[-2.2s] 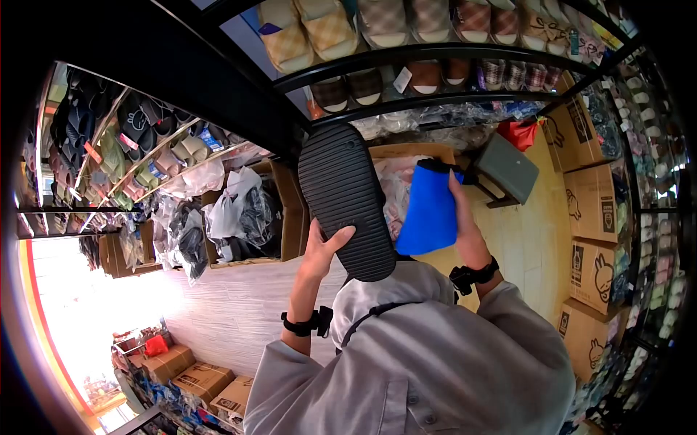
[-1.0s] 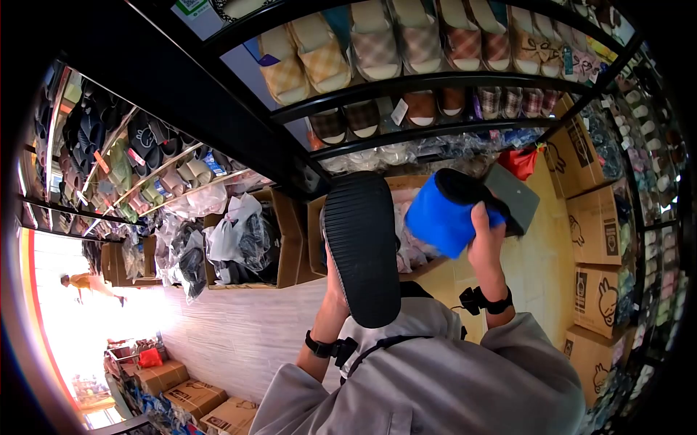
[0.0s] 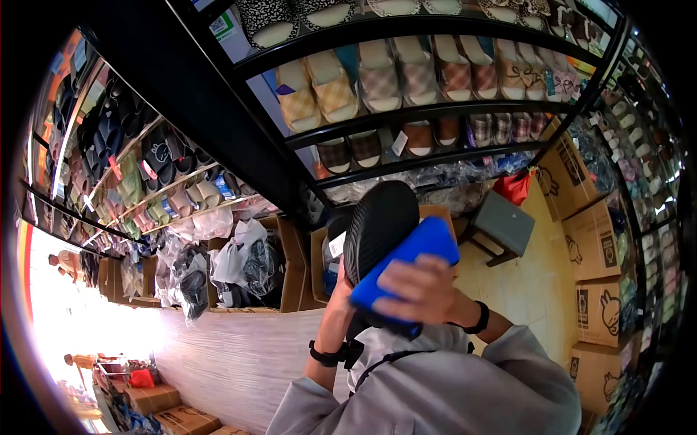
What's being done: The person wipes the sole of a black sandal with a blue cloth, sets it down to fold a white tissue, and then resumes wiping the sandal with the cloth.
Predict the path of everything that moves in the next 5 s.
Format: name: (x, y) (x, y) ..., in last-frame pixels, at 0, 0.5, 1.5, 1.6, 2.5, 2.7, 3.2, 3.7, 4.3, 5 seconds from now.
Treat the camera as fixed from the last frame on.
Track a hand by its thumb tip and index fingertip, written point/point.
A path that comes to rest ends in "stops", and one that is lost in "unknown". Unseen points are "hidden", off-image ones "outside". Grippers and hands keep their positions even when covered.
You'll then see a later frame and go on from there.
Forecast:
black slide sandal: (378, 239) (369, 247) (376, 263) (373, 238) (355, 253) (359, 238) (358, 234) (357, 263) (355, 260) (359, 233)
blue cloth with black edging: (405, 272) (410, 265) (423, 240) (413, 256) (405, 252) (372, 288) (387, 266) (402, 245) (405, 247) (382, 270)
left hand: (351, 273)/(364, 244) (333, 279)/(359, 243) (336, 288)/(357, 240) (343, 277)/(361, 233) (317, 242)/(348, 225) (321, 248)/(352, 235) (318, 250)/(353, 234) (324, 241)/(355, 221) (319, 244)/(351, 226) (324, 246)/(355, 231)
right hand: (395, 302)/(376, 295) (394, 294)/(378, 286) (408, 269)/(404, 235) (396, 295)/(384, 276) (379, 278)/(371, 255) (364, 326)/(339, 326) (378, 304)/(357, 296) (389, 268)/(384, 236) (387, 275)/(374, 257) (373, 304)/(355, 296)

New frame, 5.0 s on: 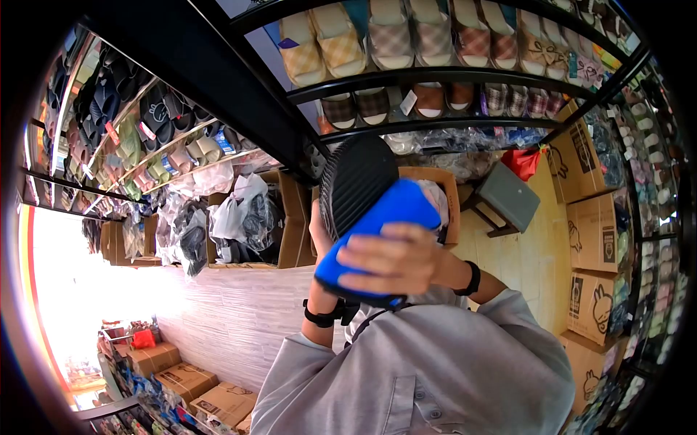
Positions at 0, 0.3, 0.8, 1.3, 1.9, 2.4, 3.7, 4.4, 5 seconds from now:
black slide sandal: (357, 196) (363, 187) (369, 191) (363, 203) (353, 208) (350, 213) (337, 237) (338, 205) (355, 189)
blue cloth with black edging: (378, 239) (401, 216) (399, 229) (393, 242) (374, 258) (366, 276) (390, 240) (351, 269) (363, 260)
left hand: (321, 208)/(354, 193) (333, 199)/(360, 182) (333, 206)/(355, 194) (319, 197)/(353, 184) (310, 227)/(345, 214) (327, 237)/(337, 226) (299, 222)/(328, 201) (306, 232)/(334, 210) (323, 239)/(344, 206)
right hand: (366, 274)/(348, 266) (382, 252)/(366, 235) (374, 265)/(363, 257) (372, 280)/(356, 272) (355, 295)/(337, 293) (349, 317)/(329, 313) (370, 254)/(366, 224) (337, 303)/(314, 299) (346, 296)/(322, 290)

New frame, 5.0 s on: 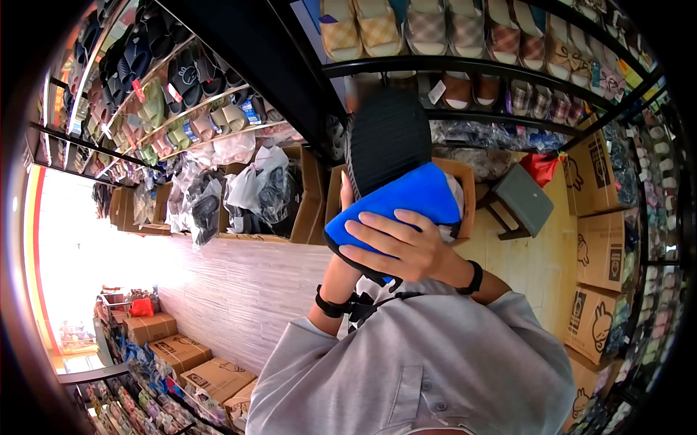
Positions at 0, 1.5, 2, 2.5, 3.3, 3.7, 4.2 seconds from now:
black slide sandal: (388, 152) (353, 176) (333, 161) (303, 166) (280, 169) (281, 170) hidden
blue cloth with black edging: (393, 215) (363, 194) (317, 173) (283, 173) (254, 192) (266, 188) (314, 273)
left hand: (353, 195)/(373, 171) (307, 215)/(356, 186) (278, 181)/(339, 173) (252, 183)/(308, 172) (229, 190)/(284, 175) (229, 183)/(267, 165) unknown
right hand: (372, 252)/(348, 241) (341, 226)/(325, 215) (301, 196)/(286, 180) (275, 189)/(266, 172) (250, 209)/(233, 195) (264, 203)/(245, 189) (292, 296)/(274, 281)

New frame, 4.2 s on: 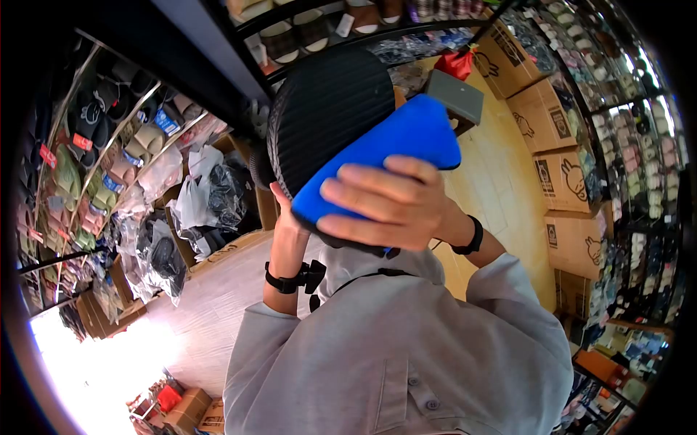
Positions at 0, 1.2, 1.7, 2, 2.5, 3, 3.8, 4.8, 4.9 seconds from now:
black slide sandal: hidden (542, 220) (485, 206) (458, 238) (254, 233) (171, 232) (164, 237) (207, 237) (214, 237)
blue cloth with black edging: (377, 169) (528, 269) (519, 270) (516, 242) (287, 235) (190, 263) (196, 260) (243, 199) (244, 199)
right hand: (357, 222)/(331, 209) (517, 301)/(513, 297) (508, 299)/(509, 300) (475, 275)/(508, 266) (247, 265)/(227, 254) (191, 291)/(172, 291) (205, 279)/(189, 285) (256, 223)/(239, 217) (260, 226)/(242, 220)

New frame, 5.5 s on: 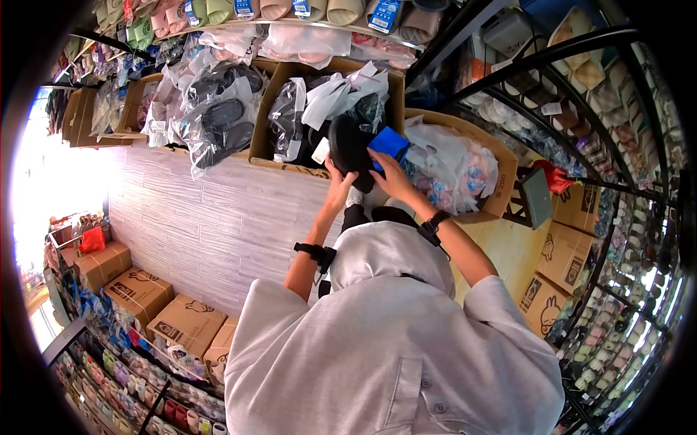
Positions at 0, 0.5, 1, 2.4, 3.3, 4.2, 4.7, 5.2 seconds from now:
black slide sandal: (351, 152) (343, 154) (328, 172) (322, 173) (329, 175) stops
white tissue: hidden hidden hidden hidden hidden (425, 227) (522, 243) (528, 260)
left hand: (352, 169)/(335, 149) (356, 172)/(351, 159) (339, 184)/(328, 177) (324, 277)/(326, 274) (373, 260)/(385, 245) (421, 224)/(431, 218) (506, 266)/(518, 256) (522, 269)/(518, 265)
right hand: (374, 169)/(371, 146) (369, 171)/(368, 145) (369, 181)/(368, 159) (361, 183)/(363, 166) (432, 244)/(436, 237) (480, 223)/(475, 214) (540, 232)/(524, 231) (549, 238)/(525, 238)

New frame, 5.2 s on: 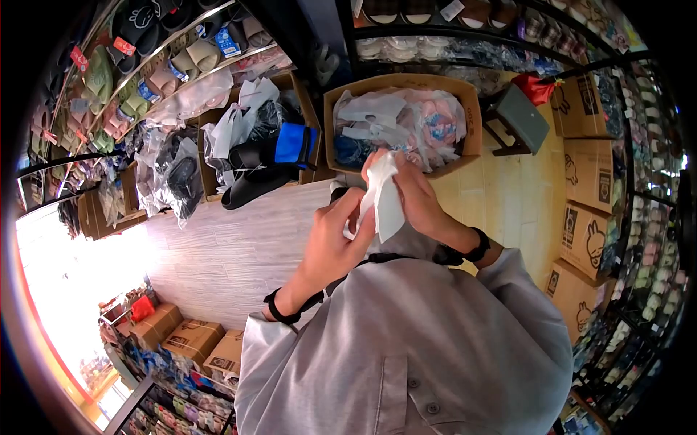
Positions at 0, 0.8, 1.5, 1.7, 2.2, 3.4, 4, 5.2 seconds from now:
white tissue: (380, 196) (517, 332) (540, 357) (521, 348) (409, 343) (336, 253) hidden hidden
left hand: (375, 210)/(365, 208) (317, 430)/(284, 401) (325, 413)/(305, 415) (314, 397)/(297, 410) (301, 427)/(294, 409) (334, 291)/(327, 254) (230, 430)/outside (303, 274)/(305, 277)
right hand: (395, 152)/(364, 169) (541, 290)/(436, 380) (431, 423)/(349, 414) (451, 389)/(369, 406) (403, 361)/(325, 348) (351, 243)/(367, 213) (392, 410)/(321, 353) (254, 359)/(175, 333)

